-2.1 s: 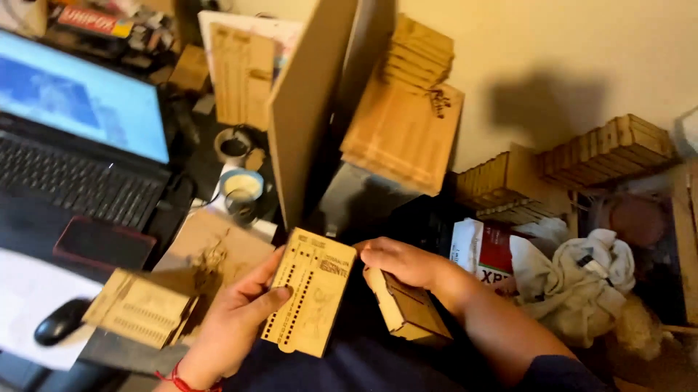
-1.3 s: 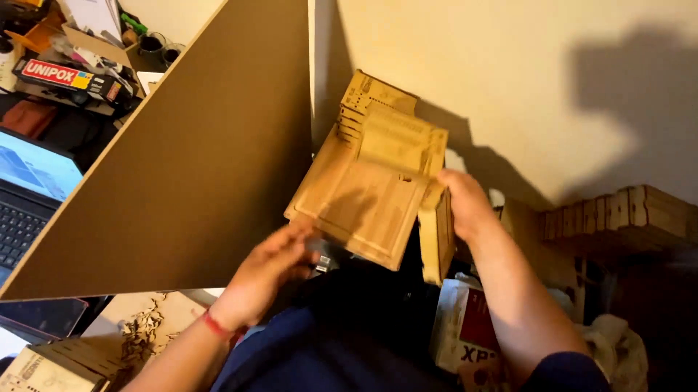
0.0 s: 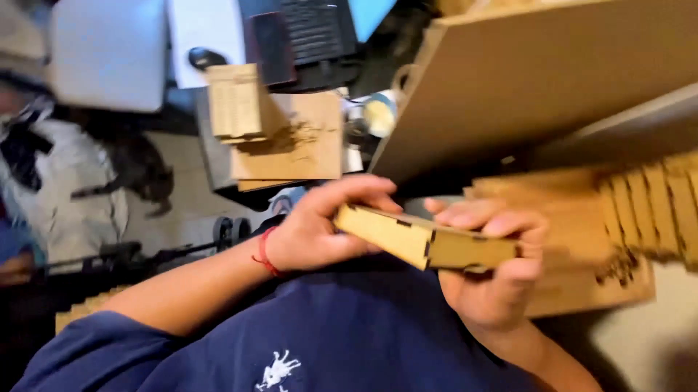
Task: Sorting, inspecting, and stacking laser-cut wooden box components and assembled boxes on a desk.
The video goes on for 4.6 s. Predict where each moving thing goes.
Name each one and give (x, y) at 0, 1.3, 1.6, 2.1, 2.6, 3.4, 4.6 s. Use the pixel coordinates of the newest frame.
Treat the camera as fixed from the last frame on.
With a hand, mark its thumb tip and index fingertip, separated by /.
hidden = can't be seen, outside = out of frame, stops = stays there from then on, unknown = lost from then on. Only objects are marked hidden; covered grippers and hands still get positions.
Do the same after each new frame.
laser-cut wooden box: (425, 242) (160, 124) (128, 138) (116, 134) (116, 130) (144, 107) (150, 108)
small wooden pegs: hidden hidden hidden hidden hidden (284, 121) (155, 114)
left hand: (379, 248)/(387, 189) (104, 67)/(135, 65) (97, 98)/(98, 106) (78, 81)/(102, 112) (79, 75)/(98, 99) (142, 50)/(145, 79) (129, 48)/(142, 80)
right hand: (522, 276)/(492, 235) (195, 115)/(147, 130) (272, 158)/(274, 152) (298, 139)/(311, 116) (305, 139)/(305, 131) (281, 130)/(288, 120) (315, 143)/(318, 130)

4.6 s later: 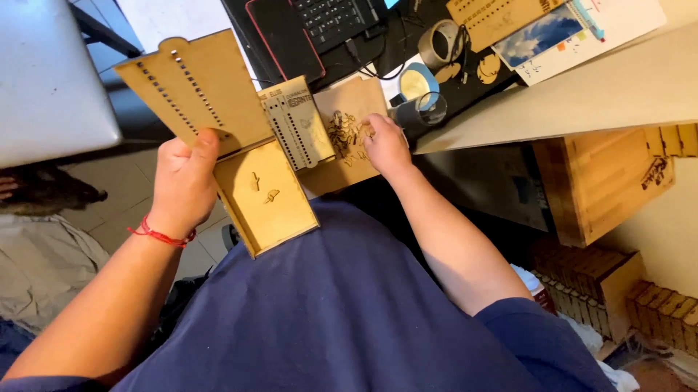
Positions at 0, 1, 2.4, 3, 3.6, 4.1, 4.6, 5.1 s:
laser-cut wooden box: (256, 185) (298, 193) (493, 231) outside outside outside outside hidden
small wooden pegs: (265, 189) (303, 192) hidden hidden hidden hidden hidden hidden
left hand: (209, 123)/(228, 154) (262, 128)/(275, 168) (425, 266)/(420, 148) outside outside outside outside/(695, 138) (367, 210)/(369, 187)
right hand: (366, 138)/(364, 123) (372, 160)/(355, 151) (483, 295)/(533, 203) outside outside outside (692, 175)/outside (527, 229)/(519, 226)

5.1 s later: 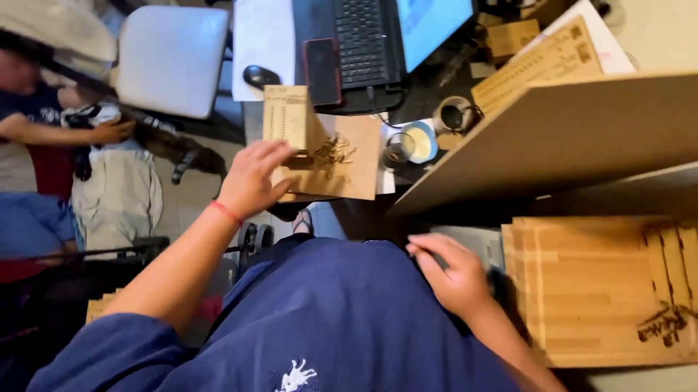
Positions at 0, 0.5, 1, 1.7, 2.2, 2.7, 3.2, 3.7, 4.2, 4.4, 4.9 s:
laser-cut wooden box: (286, 118) (263, 104) (230, 77) (237, 87) (241, 87) (249, 92) (180, 64) (124, 67) (123, 62) (123, 63) (127, 56)
left hand: (293, 179)/(296, 153) (286, 153)/(288, 113) (273, 128)/(274, 95) (254, 72)/(263, 70) (264, 81)/(262, 82) (271, 89)/(272, 84) (193, 58)/(203, 56) (166, 81)/(170, 85) (173, 77)/(178, 81) (173, 78)/(179, 81) (182, 74)/(187, 76)
right hand: (419, 250)/(411, 242) (290, 157)/(304, 129) (290, 147)/(299, 142) (323, 158)/(338, 140) (272, 147)/(294, 117) (277, 142)/(300, 123) (318, 156)/(339, 128) (322, 145)/(322, 132) (323, 142)/(325, 136) (323, 142)/(322, 131) (326, 133)/(329, 127)

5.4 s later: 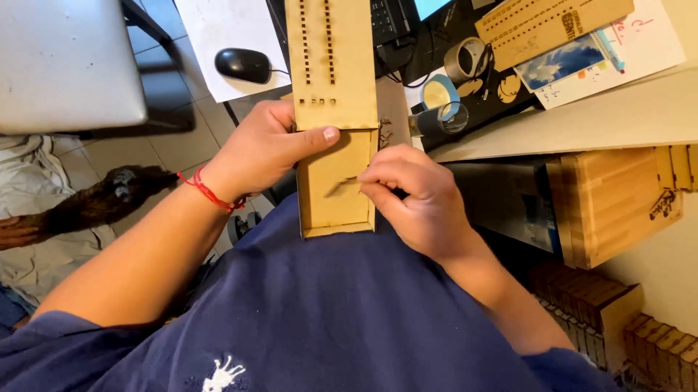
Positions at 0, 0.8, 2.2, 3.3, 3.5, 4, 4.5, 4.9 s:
laser-cut wooden box: (337, 169) (340, 174) (319, 153) (351, 154) (394, 178) (573, 267) outside outside
small wooden pegs: (347, 183) (349, 191) (325, 178) hidden hidden hidden hidden hidden
left hand: (342, 132)/(344, 129) (349, 130)/(351, 130) (248, 147)/(334, 157) (287, 134)/(376, 143) (346, 211)/(391, 196) (539, 269)/(568, 227) outside outside
right hand: (364, 181)/(359, 175) (378, 191)/(379, 167) (355, 94)/(359, 69) (394, 223)/(373, 191) (389, 273)/(395, 231) (629, 285)/(667, 260) outside outside

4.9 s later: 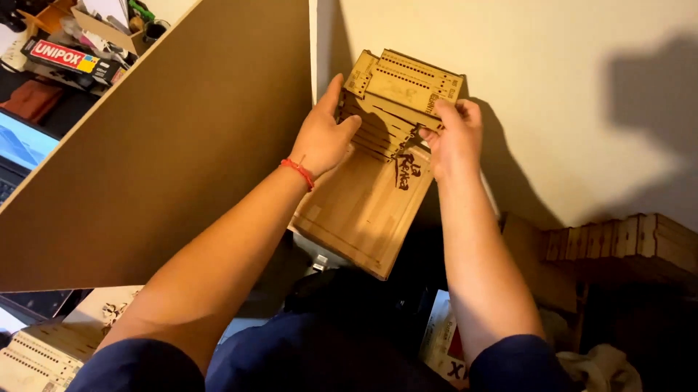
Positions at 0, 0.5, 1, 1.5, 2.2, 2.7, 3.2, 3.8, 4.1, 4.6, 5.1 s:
laser-cut wooden box: (412, 87) (395, 80) hidden hidden hidden hidden hidden hidden hidden hidden hidden
laser-cut wooden box: (38, 359) (38, 359) (38, 359) (38, 359) (63, 346) outside outside outside outside outside outside
left hand: (357, 119)/(338, 75) (354, 122)/(340, 75) (177, 355)/(190, 346) (55, 375)/outside (63, 358)/outside outside outside outside outside outside outside
right hand: (440, 100)/(454, 104) (426, 94)/(429, 105) (395, 225)/(396, 230) (196, 347)/(196, 347) (38, 368)/(80, 346) (81, 340)/(76, 348) outside outside outside outside outside

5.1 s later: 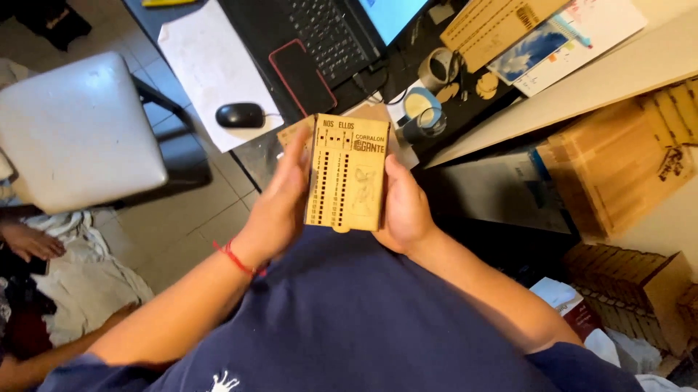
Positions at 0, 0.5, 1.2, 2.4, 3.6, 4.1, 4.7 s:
laser-cut wooden box: (348, 173) (424, 221) outside outside hidden hidden hidden
laser-cut wooden box: (294, 135) (294, 135) (294, 135) (294, 135) (307, 154) (311, 155) (343, 157)
left hand: (309, 165)/(316, 118) (376, 243)/(378, 181) outside outside (326, 187)/(279, 158) (321, 189)/(277, 156) (344, 215)/(305, 146)
right hand: (387, 152)/(351, 143) (462, 225)/(508, 165) outside outside (324, 185)/(325, 154) (323, 180)/(330, 158) (353, 150)/(309, 135)

